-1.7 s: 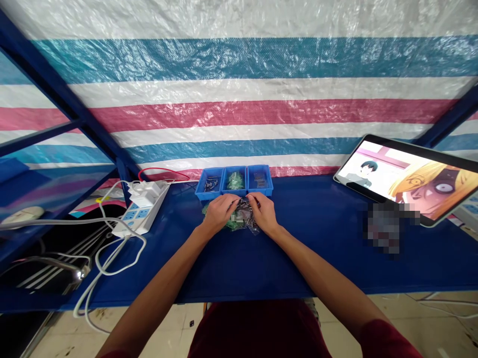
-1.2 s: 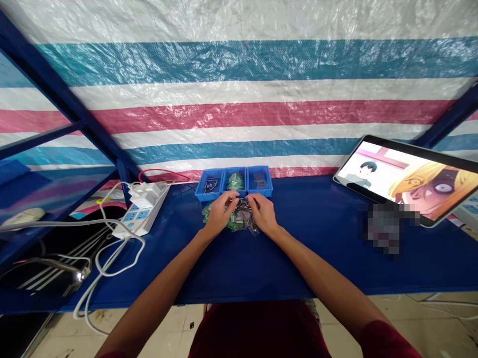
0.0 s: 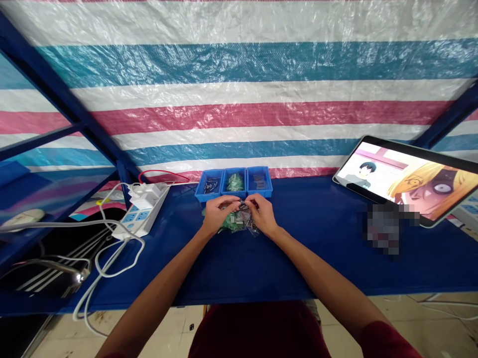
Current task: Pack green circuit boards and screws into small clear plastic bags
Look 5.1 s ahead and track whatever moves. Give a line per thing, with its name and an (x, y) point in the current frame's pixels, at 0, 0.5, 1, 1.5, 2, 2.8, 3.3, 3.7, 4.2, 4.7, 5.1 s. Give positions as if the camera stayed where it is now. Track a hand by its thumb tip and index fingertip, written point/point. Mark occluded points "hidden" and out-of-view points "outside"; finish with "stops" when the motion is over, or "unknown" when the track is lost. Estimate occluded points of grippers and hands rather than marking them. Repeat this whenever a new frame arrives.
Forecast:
left hand: (239, 204)/(238, 201) (235, 200)/(232, 212) (237, 202)/(239, 201) (237, 207)/(241, 204) (233, 200)/(236, 196) (237, 201)/(237, 193) (232, 198)/(240, 202) stops

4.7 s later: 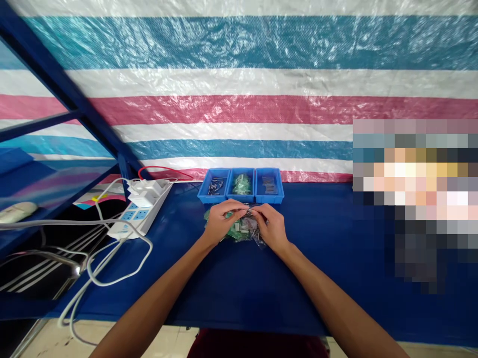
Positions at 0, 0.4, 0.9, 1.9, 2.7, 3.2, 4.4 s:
small clear bag of screws: (249, 213) (247, 216) (249, 215) (216, 192) stops
left hand: (246, 213)/(248, 210) (240, 206)/(245, 209) (241, 207)/(245, 204) (228, 197)/(230, 190) (242, 212)/(240, 214) (238, 206)/(238, 209) (253, 219)/(253, 215)

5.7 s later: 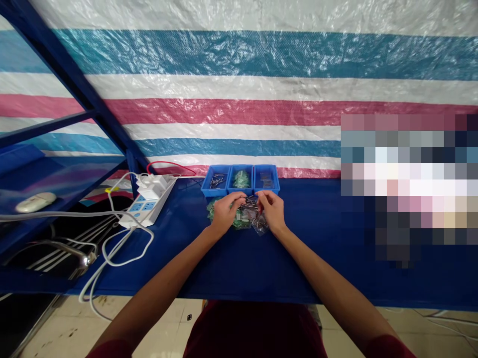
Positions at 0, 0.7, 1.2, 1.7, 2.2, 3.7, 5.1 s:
left hand: (244, 199)/(246, 196) (245, 196)/(245, 189) (245, 198)/(246, 199) (244, 200)/(250, 199) (244, 198)/(243, 197) (245, 200)/(242, 206) (242, 198)/(244, 200)
right hand: (259, 192)/(256, 196) (260, 193)/(256, 197) (260, 193)/(256, 198) (257, 196)/(253, 199) (251, 200)/(249, 199) (250, 202)/(248, 206) (256, 196)/(252, 204)

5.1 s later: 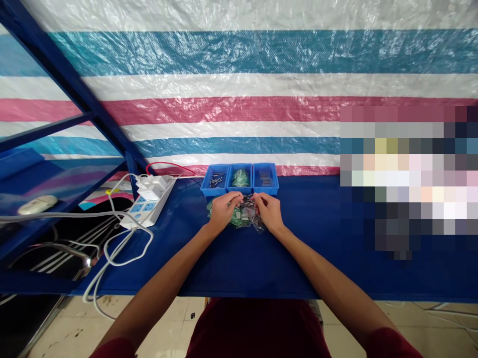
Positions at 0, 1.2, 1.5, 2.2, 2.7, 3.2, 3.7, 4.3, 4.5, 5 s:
small clear bag of screws: (249, 201) (221, 187) (216, 180) stops
left hand: (241, 196)/(243, 198) (227, 189)/(229, 188) (230, 193)/(232, 193) (239, 199)/(240, 199) (238, 195)/(238, 195) (243, 197)/(241, 189) (246, 203)/(244, 200) (243, 197)/(241, 204) (242, 195)/(238, 205) (243, 196)/(245, 194)
right hand: (255, 194)/(252, 202) (248, 200)/(245, 204) (231, 230)/(232, 211) (248, 199)/(244, 203) (249, 199)/(246, 200) (255, 196)/(252, 190) (254, 196)/(253, 197) (250, 198)/(250, 203) (256, 196)/(250, 189) (254, 196)/(251, 199)

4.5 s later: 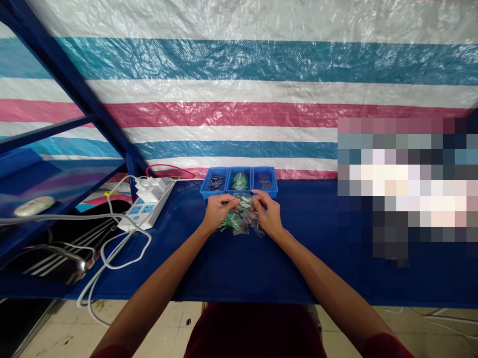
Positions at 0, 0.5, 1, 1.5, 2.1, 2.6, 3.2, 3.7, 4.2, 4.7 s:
left hand: (242, 199)/(237, 208) (243, 200)/(245, 197) (239, 198)/(239, 198) (241, 199)/(238, 188) (242, 200)/(240, 204) (241, 199)/(243, 199) (243, 202)/(241, 205) (239, 196)/(241, 194) (240, 198)/(236, 194) (241, 200)/(239, 197)
right hand: (255, 200)/(249, 193) (253, 199)/(250, 203) (253, 203)/(246, 201) (257, 199)/(251, 192) (254, 200)/(250, 197) (254, 200)/(252, 201) (253, 201)/(249, 201) (255, 201)/(249, 200) (254, 201)/(249, 193) (258, 199)/(251, 195)

